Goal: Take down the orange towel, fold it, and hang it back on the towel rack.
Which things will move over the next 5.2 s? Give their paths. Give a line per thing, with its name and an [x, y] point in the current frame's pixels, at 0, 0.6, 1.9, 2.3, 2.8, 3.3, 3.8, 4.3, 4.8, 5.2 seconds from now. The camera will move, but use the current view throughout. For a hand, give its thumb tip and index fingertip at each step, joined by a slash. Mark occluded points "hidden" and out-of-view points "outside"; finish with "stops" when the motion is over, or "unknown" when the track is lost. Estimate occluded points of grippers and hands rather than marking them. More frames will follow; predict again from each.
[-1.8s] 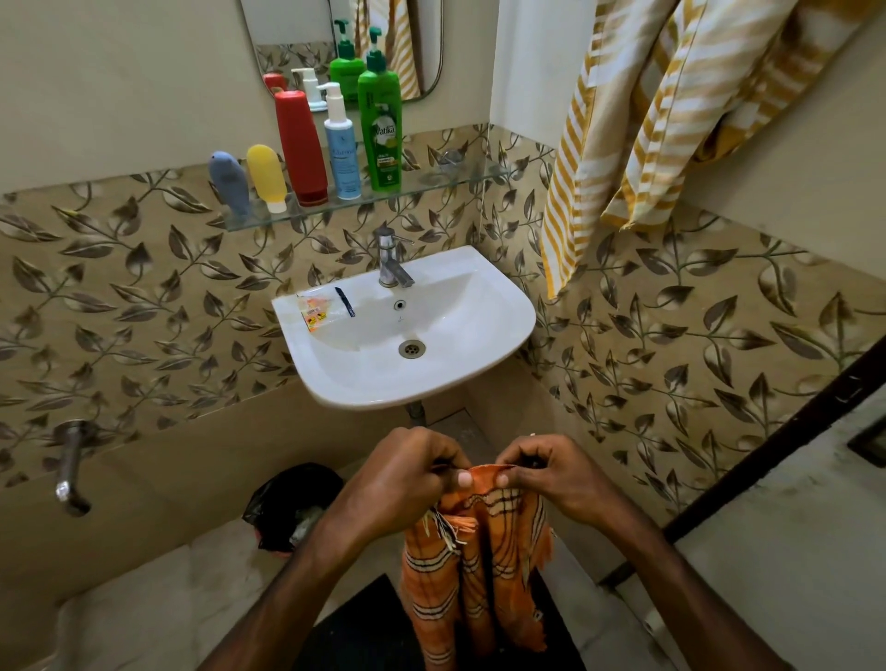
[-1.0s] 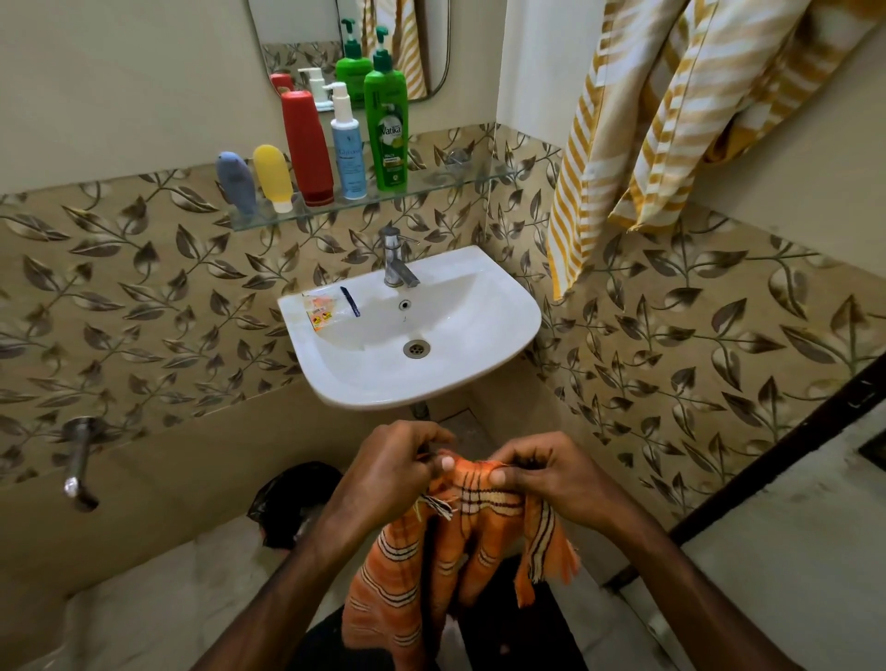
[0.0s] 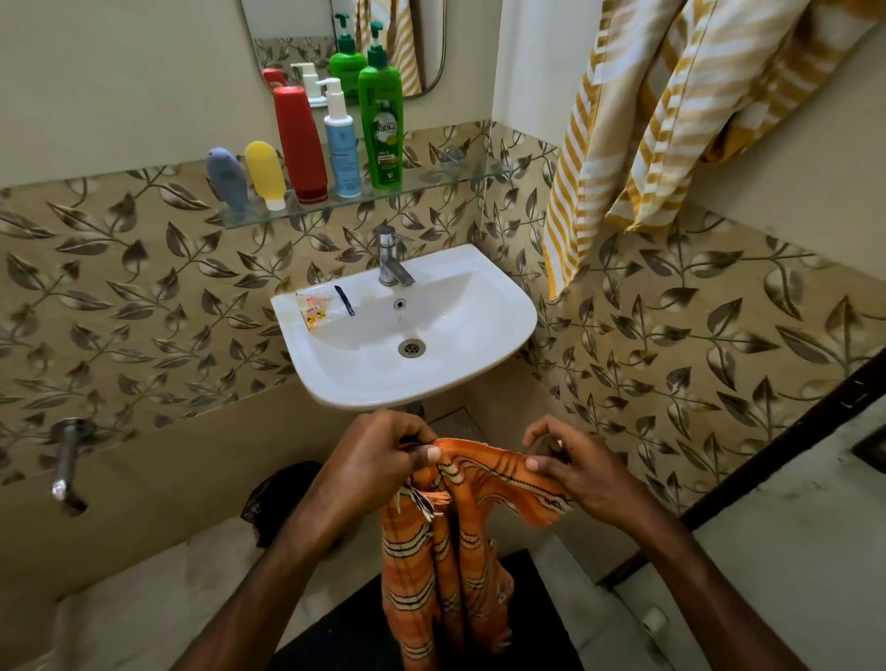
orange plaid towel: [446, 546] [431, 517] [505, 486] [508, 456] [516, 438] [522, 435] [521, 442] [533, 440] [529, 442] [520, 446]
left hand: [441, 450]/[441, 456] [434, 435]/[434, 440] [476, 372]/[487, 336] [520, 370]/[502, 314] [489, 369]/[521, 306] [484, 354]/[511, 332] [460, 365]/[499, 353] [547, 371]/[510, 357] [516, 354]/[506, 359] [464, 379]/[494, 338]
right hand: [529, 457]/[525, 452] [534, 482]/[514, 467] [484, 399]/[481, 400] [490, 384]/[492, 383] [497, 362]/[492, 344] [516, 373]/[510, 375] [522, 404]/[511, 405] [521, 376]/[515, 378] [541, 403]/[531, 400] [524, 391]/[525, 391]

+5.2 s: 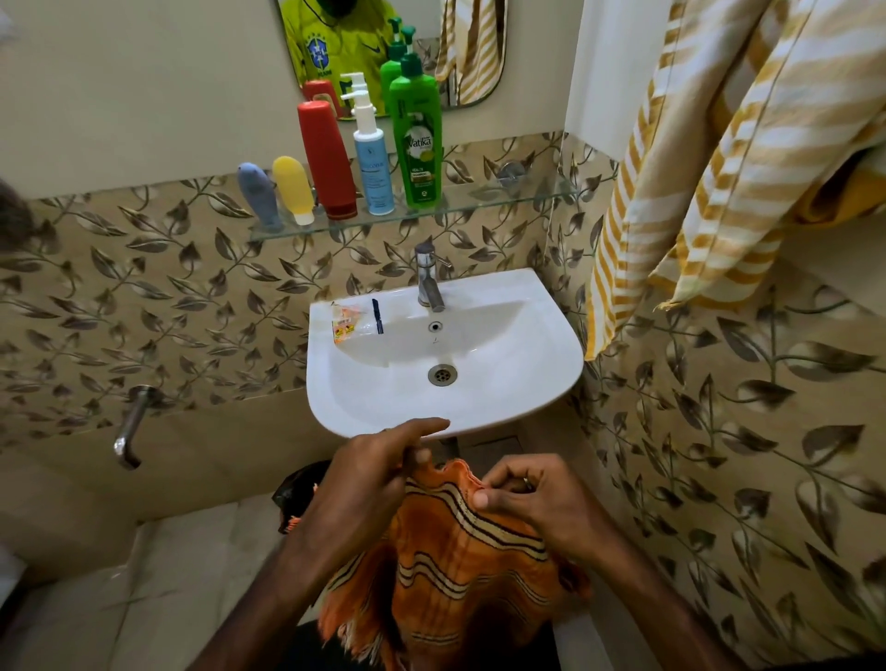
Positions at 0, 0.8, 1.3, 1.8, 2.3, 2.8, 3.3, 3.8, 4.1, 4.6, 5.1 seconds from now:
orange plaid towel: [443, 570] [457, 578] [449, 571] [459, 593] [454, 596] [450, 588] [454, 589] [443, 577] [447, 597] [444, 589] [450, 606]
left hand: [404, 462]/[446, 420] [457, 487]/[453, 487] [430, 484]/[435, 418] [481, 515]/[472, 496] [449, 517]/[440, 505] [457, 519]/[480, 436] [471, 505]/[461, 486] [433, 484]/[439, 435] [478, 510]/[475, 484] [463, 510]/[454, 486] [474, 545]/[490, 456]
right hand: [471, 496]/[477, 493] [496, 512]/[493, 499] [477, 501]/[482, 493] [482, 515]/[479, 502] [494, 527]/[494, 511] [465, 499]/[468, 491] [487, 514]/[486, 496] [484, 499]/[487, 489] [470, 503]/[473, 494] [508, 510]/[503, 488] [484, 506]/[487, 495]

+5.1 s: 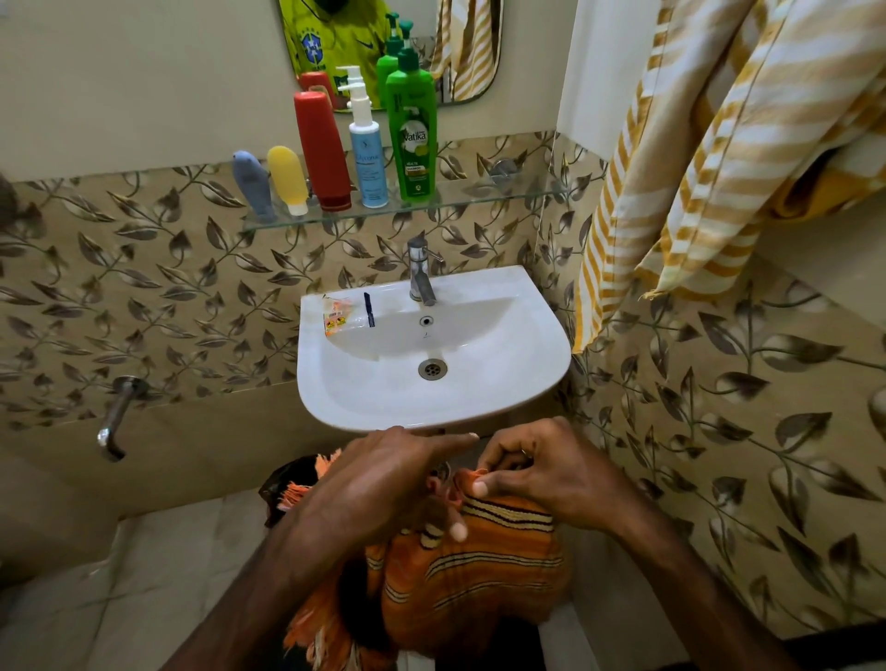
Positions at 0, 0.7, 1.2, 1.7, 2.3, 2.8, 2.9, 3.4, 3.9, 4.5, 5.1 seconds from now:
orange plaid towel: [440, 581] [432, 562] [419, 549] [413, 537] [442, 521] [449, 535] [447, 535] [451, 539] [468, 557] [455, 552] [425, 498]
left hand: [465, 523]/[481, 439] [453, 481]/[456, 469] [417, 473]/[420, 463] [395, 454]/[400, 448] [436, 401]/[418, 375] [490, 413]/[479, 361] [489, 426]/[487, 373] [438, 402]/[440, 394] [474, 419]/[490, 412] [443, 413]/[458, 407] [372, 363]/[390, 357]
right hand: [475, 487]/[478, 476] [517, 481]/[516, 468] [536, 458]/[532, 443] [561, 437]/[566, 435] [541, 469]/[511, 453] [467, 461]/[461, 445] [469, 450]/[460, 435] [473, 450]/[474, 441] [466, 438]/[482, 433] [455, 452]/[473, 431] [480, 530]/[520, 538]

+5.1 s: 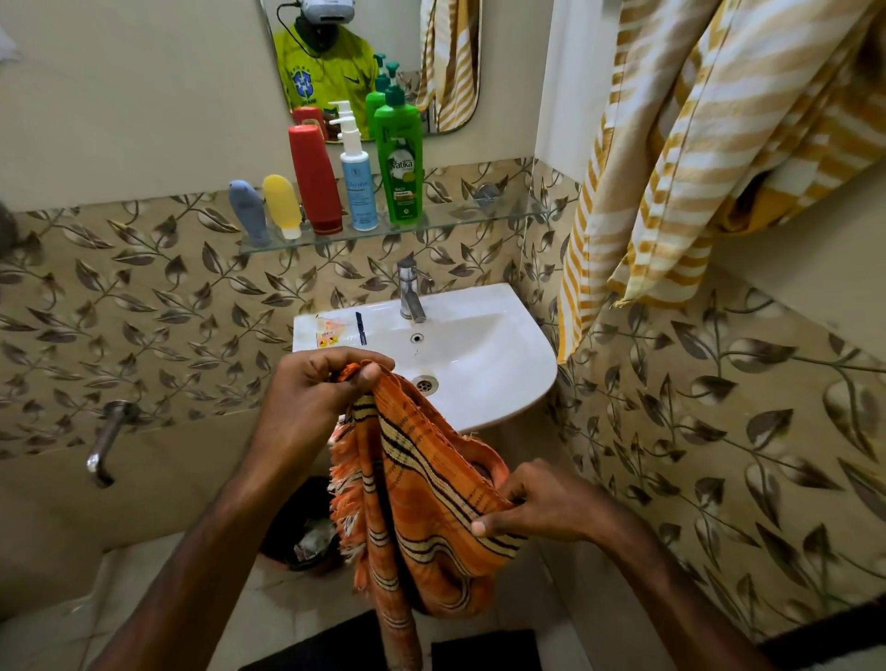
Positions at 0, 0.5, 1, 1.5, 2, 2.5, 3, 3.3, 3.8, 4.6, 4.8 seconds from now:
orange plaid towel: [419, 498] [410, 471] [419, 496] [424, 475] [433, 436] [416, 443] [429, 466] [438, 450] [450, 483] [436, 455] [428, 443]
left hand: [368, 370]/[385, 364] [324, 358]/[341, 349] [292, 376]/[310, 374] [294, 352]/[310, 352] [309, 337]/[326, 334] [318, 325]/[331, 321] [345, 362]/[359, 354] [395, 400]/[403, 385] [475, 427]/[443, 373] [387, 352]/[399, 326] [349, 318]/[343, 280]
right hand: [472, 530]/[511, 537] [522, 450]/[527, 448] [535, 412]/[529, 408] [527, 393]/[529, 386] [549, 357]/[548, 345] [521, 433]/[461, 375] [518, 445]/[464, 358] [464, 426]/[467, 328] [448, 380]/[463, 345] [472, 389]/[471, 357] [464, 374]/[456, 348]

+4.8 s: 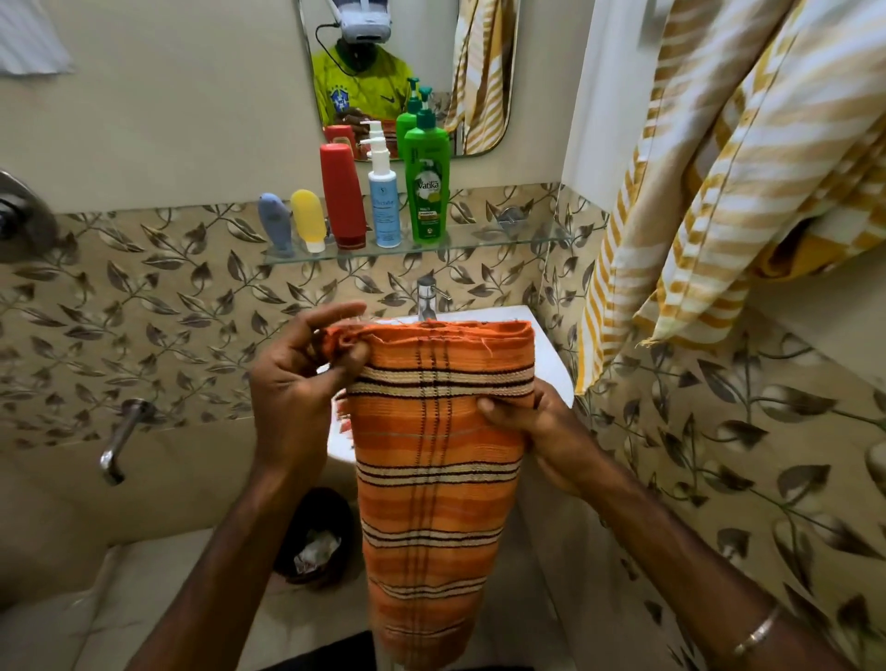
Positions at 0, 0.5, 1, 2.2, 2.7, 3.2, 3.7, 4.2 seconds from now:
orange plaid towel: [436, 477] [454, 459] [471, 457] [458, 481] [443, 488] [446, 461] [450, 434] [475, 308]
left hand: [363, 344]/[359, 306] [422, 467]/[437, 414] [444, 434]/[455, 407] [423, 469]/[446, 427] [422, 423]/[429, 391] [415, 408]/[418, 385] [413, 373]/[420, 315] [437, 225]/[428, 204]
right hand: [476, 405]/[469, 377] [488, 365]/[475, 344] [538, 317]/[498, 333] [505, 364]/[480, 363] [525, 347]/[476, 366] [492, 396]/[513, 352] [504, 376]/[499, 329] [564, 259]/[552, 233]

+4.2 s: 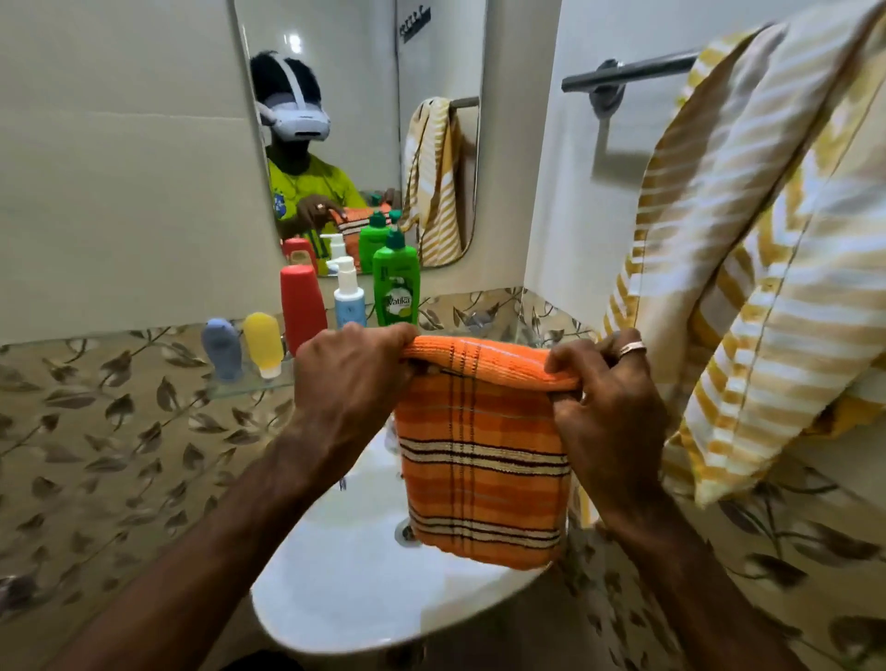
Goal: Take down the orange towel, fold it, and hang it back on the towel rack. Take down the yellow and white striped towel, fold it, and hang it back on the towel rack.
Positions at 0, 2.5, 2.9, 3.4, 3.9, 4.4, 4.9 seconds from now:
orange plaid towel: [485, 450] [628, 101] [619, 100] [606, 86] [628, 71] stops
yellow and white striped towel: [768, 263] [768, 263] [768, 263] [797, 253] [856, 177] outside [859, 343]
left hand: [432, 351]/[419, 327] [588, 65]/[608, 102] [581, 90]/[582, 116] [607, 77]/[608, 36] [805, 85]/[752, 116] outside [808, 275]/[811, 150]
right hand: [573, 382]/[559, 357] [605, 22]/[636, 52] [600, 52]/[669, 21] outside/[831, 10] outside outside outside

